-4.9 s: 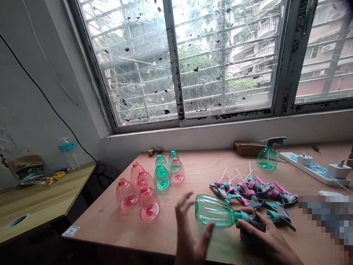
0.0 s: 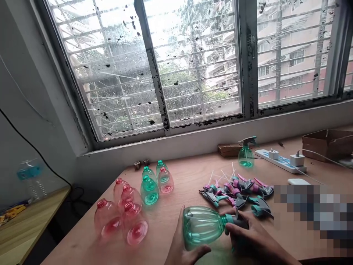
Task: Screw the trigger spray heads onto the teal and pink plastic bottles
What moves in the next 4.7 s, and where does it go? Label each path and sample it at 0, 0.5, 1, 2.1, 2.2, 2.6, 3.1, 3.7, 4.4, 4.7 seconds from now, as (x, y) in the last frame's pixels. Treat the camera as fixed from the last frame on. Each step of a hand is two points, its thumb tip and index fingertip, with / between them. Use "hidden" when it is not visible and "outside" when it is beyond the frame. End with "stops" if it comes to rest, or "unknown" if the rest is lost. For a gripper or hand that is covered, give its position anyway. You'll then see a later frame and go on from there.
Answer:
left hand: (206, 247)/(184, 204) (207, 243)/(185, 204) (208, 244)/(184, 203) (206, 241)/(185, 204) (207, 242)/(183, 203) (207, 241)/(184, 203) (209, 243)/(185, 203) (207, 243)/(185, 205) (200, 229)/(192, 212) (207, 240)/(186, 204)

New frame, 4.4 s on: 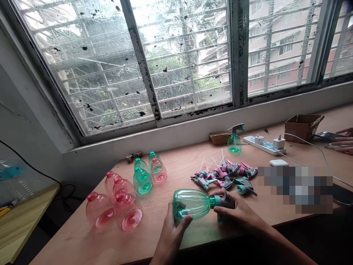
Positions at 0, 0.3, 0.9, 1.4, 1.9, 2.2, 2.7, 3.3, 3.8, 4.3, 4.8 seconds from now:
left hand: (189, 212)/(183, 198) (196, 221)/(177, 191) (196, 221)/(174, 190) (196, 221)/(175, 190) (195, 221)/(177, 190) (195, 222)/(180, 192) (194, 221)/(177, 192) (193, 220)/(178, 193) (192, 220)/(180, 194) (194, 220)/(180, 192) (192, 215)/(182, 192)
right hand: (214, 208)/(211, 198) (215, 204)/(214, 197) (215, 205)/(214, 198) (215, 205)/(214, 199) (215, 205)/(215, 199) (216, 203)/(214, 197) (216, 203)/(214, 197) (216, 205)/(214, 198) (214, 207)/(214, 202) (214, 207)/(215, 203) (216, 207)/(217, 206)

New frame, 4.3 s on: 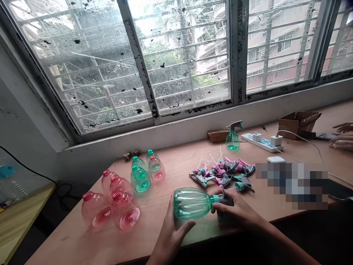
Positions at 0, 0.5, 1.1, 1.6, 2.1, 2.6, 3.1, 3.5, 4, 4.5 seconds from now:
teal plastic bottle: (192, 203) (193, 202) (190, 198) (188, 195) (193, 197) (185, 200) (174, 202) (186, 209) (242, 140) (244, 145)
teal and grey trigger spray head: (224, 200) (225, 199) (220, 193) (216, 190) (218, 185) (216, 196) (213, 210) (224, 210) (251, 124) (249, 129)
left hand: (192, 218)/(178, 190) (190, 213)/(179, 190) (190, 212)/(177, 189) (184, 207)/(176, 188) (197, 223)/(182, 196) (173, 190)/(185, 190) (170, 201)/(176, 197) (170, 197)/(179, 191) (203, 218)/(194, 194) (188, 209)/(176, 186)
right hand: (212, 204)/(213, 201) (214, 204)/(215, 203) (211, 198)/(214, 201) (209, 200)/(211, 198) (211, 192)/(212, 198) unknown

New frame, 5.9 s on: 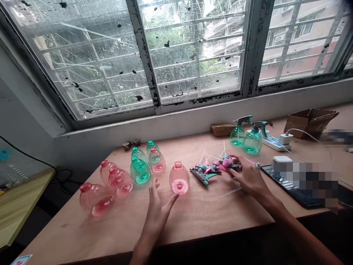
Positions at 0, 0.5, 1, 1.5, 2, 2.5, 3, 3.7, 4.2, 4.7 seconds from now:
pink plastic bottle: (179, 179) (182, 186) (189, 198) (190, 201) (189, 206) stops
pink and grey trigger spray head: (234, 167) (251, 178) (247, 192) (226, 198) (222, 201) stops
left hand: (174, 192)/(158, 177) (184, 195)/(179, 175) (186, 216)/(179, 188) (180, 210)/(170, 186) (188, 219)/(175, 187) (191, 221)/(174, 187) stops
right hand: (227, 166)/(228, 157) (246, 177)/(241, 162) (242, 193)/(231, 172) (217, 202)/(213, 194) (213, 205)/(210, 196) (212, 206)/(211, 199) stops

